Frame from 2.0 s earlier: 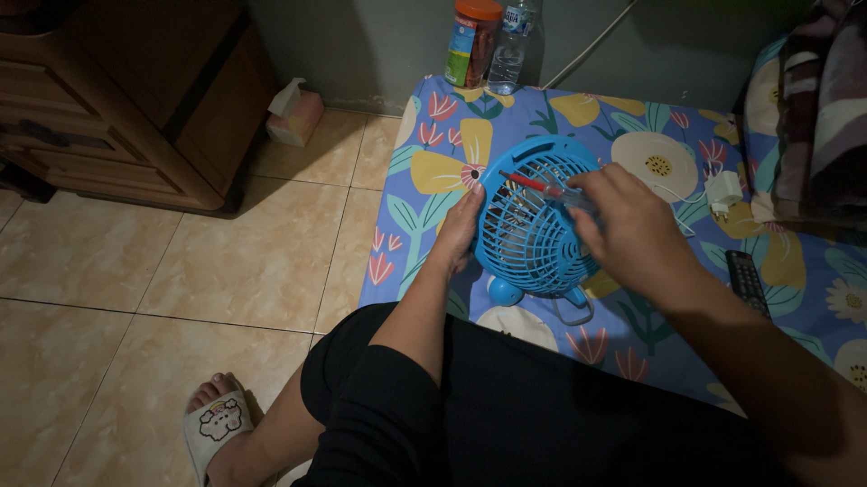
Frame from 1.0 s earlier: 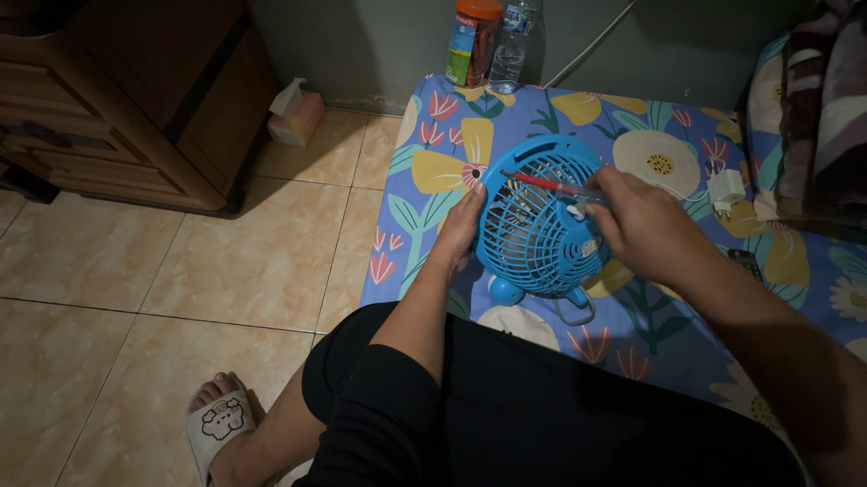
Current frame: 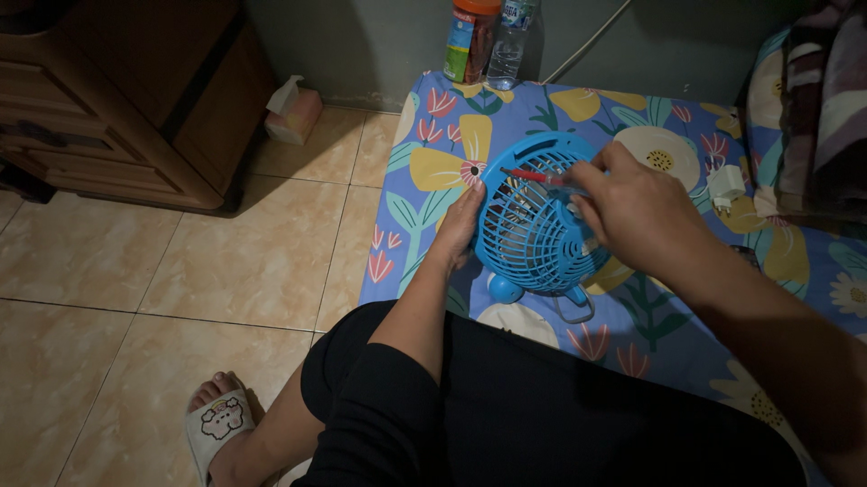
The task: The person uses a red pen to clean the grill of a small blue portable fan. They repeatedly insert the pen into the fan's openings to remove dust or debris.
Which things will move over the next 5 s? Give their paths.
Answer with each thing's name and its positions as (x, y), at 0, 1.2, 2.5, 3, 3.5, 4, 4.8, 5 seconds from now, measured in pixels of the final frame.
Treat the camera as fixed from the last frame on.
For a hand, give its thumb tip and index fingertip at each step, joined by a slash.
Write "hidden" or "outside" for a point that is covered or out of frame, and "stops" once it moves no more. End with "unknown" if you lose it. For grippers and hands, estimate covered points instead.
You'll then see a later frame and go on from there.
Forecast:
small blue portable fan: (543, 215) (547, 215) (552, 216) (579, 190) (580, 208) (604, 203) (575, 197) (547, 182)
red pen-style screwdriver with clear handle: (553, 180) (574, 170) (689, 149) (688, 169) (677, 190) (718, 162) (629, 154) (610, 193)
left hand: (478, 181)/(497, 182) (481, 184)/(499, 183) (476, 183)/(494, 182) (507, 189)/(515, 165) (523, 252)/(562, 223) (526, 259)/(551, 198) (525, 213)/(516, 178) (485, 183)/(488, 171)
right hand: (577, 204)/(579, 183) (610, 188)/(585, 162) (704, 179)/(676, 186) (672, 192)/(636, 189) (667, 204)/(627, 200) (684, 187)/(669, 181) (615, 206)/(614, 189) (623, 241)/(616, 244)

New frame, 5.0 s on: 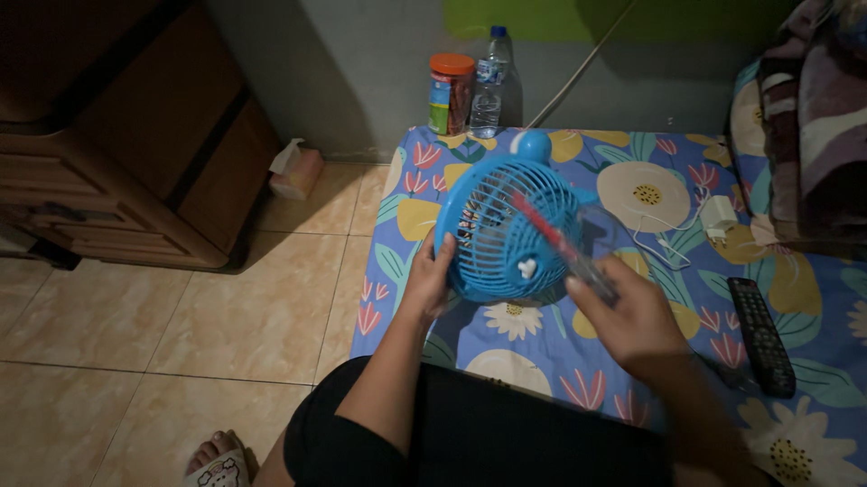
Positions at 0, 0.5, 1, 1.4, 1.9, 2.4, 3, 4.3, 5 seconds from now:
red pen-style screwdriver with clear handle: (558, 242) (522, 293) (514, 284) (503, 282) (513, 282) (488, 282) (461, 274) (464, 278) (472, 271)
left hand: (450, 234)/(456, 220) (450, 240)/(469, 228) (464, 261)/(463, 228) (468, 263)/(466, 224) (476, 268)/(472, 221) (464, 265)/(464, 226) stops
right hand: (573, 289)/(570, 291) (548, 315)/(558, 318) (541, 307)/(544, 300) (528, 303)/(533, 295) (537, 305)/(540, 297) (493, 301)/(508, 285) (479, 295)/(483, 291) (474, 292)/(487, 297) (482, 289)/(502, 292)

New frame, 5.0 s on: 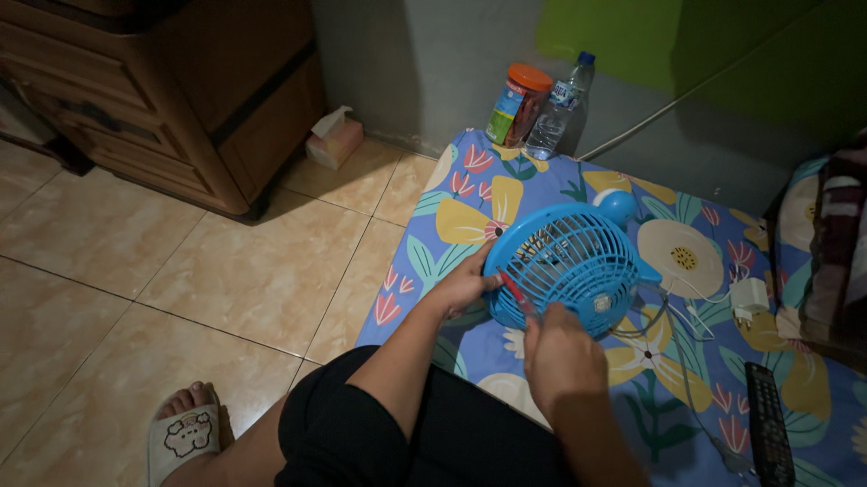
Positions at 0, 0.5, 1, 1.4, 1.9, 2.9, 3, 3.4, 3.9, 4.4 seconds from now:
small blue portable fan: (564, 269) (546, 266) (549, 268) (555, 265) (557, 268) (558, 276) stops
red pen-style screwdriver with clear handle: (522, 299) (499, 291) (505, 307) (515, 311) (502, 303) (502, 314) (509, 315) (511, 317) (513, 320) (520, 325)
left hand: (503, 283)/(507, 239) (484, 277)/(490, 237) (487, 281)/(491, 239) (490, 282)/(492, 242) (484, 293)/(489, 248) (496, 288)/(498, 245) (493, 289)/(499, 245) (494, 292)/(498, 244) (496, 296)/(506, 250) (500, 292)/(506, 245)
right hand: (529, 320)/(546, 328) (498, 304)/(516, 312) (500, 329)/(512, 311) (523, 322)/(512, 316) (497, 332)/(504, 320) (510, 349)/(509, 328) (513, 345)/(523, 335) (514, 324)/(511, 334) (523, 332)/(522, 330) (522, 339)/(524, 330)

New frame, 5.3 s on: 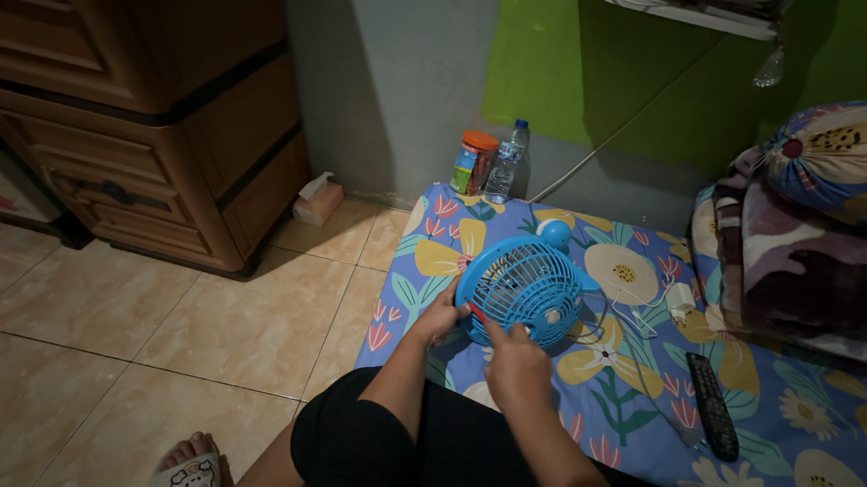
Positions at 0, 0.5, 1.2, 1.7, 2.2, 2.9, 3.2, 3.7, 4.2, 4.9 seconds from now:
right hand: (497, 350)/(491, 328) (507, 344)/(514, 330) (513, 331)/(519, 337) (495, 342)/(505, 318) (508, 344)/(514, 330) (506, 343)/(512, 331) (512, 355)/(516, 338) (512, 352)/(521, 329) (493, 354)/(505, 343) (509, 365)/(517, 343)

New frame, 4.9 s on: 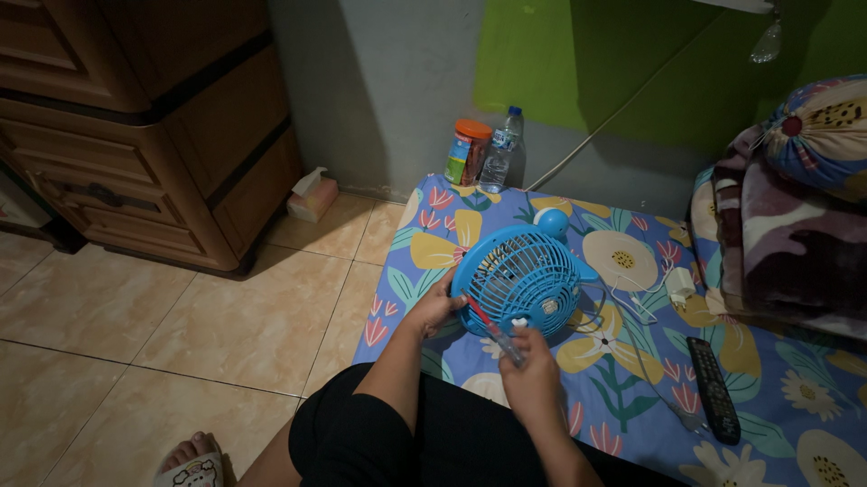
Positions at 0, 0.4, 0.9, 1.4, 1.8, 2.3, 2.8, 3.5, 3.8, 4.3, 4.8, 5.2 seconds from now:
small blue portable fan: (516, 283) (518, 284) (519, 284) (520, 285) (520, 285) (521, 285) (521, 285) (521, 286) (521, 287) (522, 288) (523, 288) (541, 304)
red pen-style screwdriver with clear handle: (490, 326) (491, 327) (495, 331) (499, 330) (495, 331) (494, 329) (494, 327) (495, 328) (497, 329) (495, 331) (570, 317) (616, 308)
left hand: (466, 299)/(467, 265) (468, 300)/(470, 266) (469, 300)/(470, 264) (470, 300)/(472, 266) (470, 300)/(472, 265) (471, 301)/(473, 267) (471, 301)/(475, 267) (470, 301)/(475, 268) (471, 302)/(475, 267) (472, 303)/(475, 271) (474, 302)/(477, 270) (482, 319)/(495, 276)
right hand: (505, 355)/(513, 333) (492, 354)/(505, 345) (506, 362)/(513, 342) (514, 367)/(518, 349) (505, 359)/(511, 351) (505, 356)/(511, 348) (508, 345)/(509, 343) (501, 357)/(511, 343) (514, 360)/(519, 340) (522, 364)/(516, 341) (564, 343)/(563, 347) (592, 322)/(586, 327)

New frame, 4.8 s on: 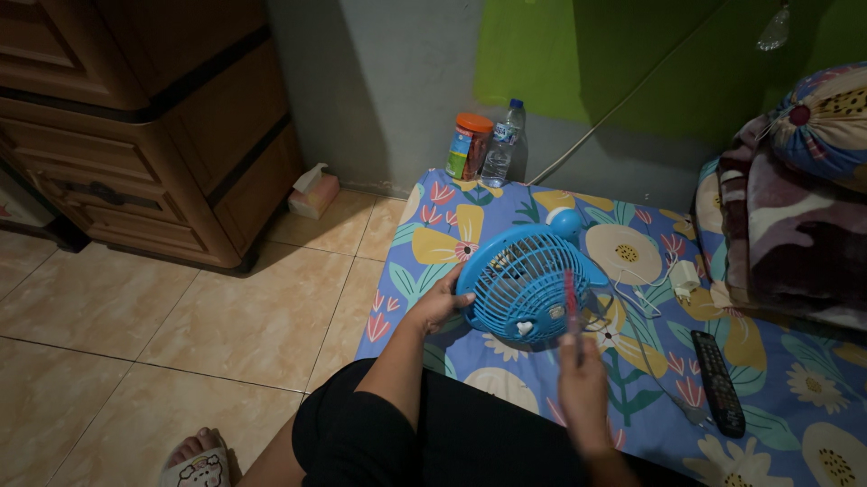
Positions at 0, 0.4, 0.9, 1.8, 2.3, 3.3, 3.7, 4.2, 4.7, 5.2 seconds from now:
small blue portable fan: (524, 283) (542, 298) (568, 287) (547, 290) (533, 273) (528, 274) (529, 274) (532, 275) (537, 283) (535, 281)
red pen-style screwdriver with clear handle: (572, 311) (618, 302) (647, 308) (600, 301) (597, 288) (517, 334) (514, 338) (518, 335) (501, 334) (501, 334)
left hand: (474, 297)/(478, 265) (483, 314)/(496, 271) (514, 306)/(526, 268) (512, 306)/(510, 268) (486, 278)/(483, 256) (475, 279)/(477, 272) stops
right hand: (566, 338)/(565, 341) (594, 316)/(588, 321) (591, 327)/(612, 300) (560, 328)/(577, 312) (595, 310)/(580, 300) (535, 355)/(536, 355) (530, 356)/(531, 355) (533, 354)/(541, 350) (515, 365)/(505, 340) (512, 339)/(513, 335)

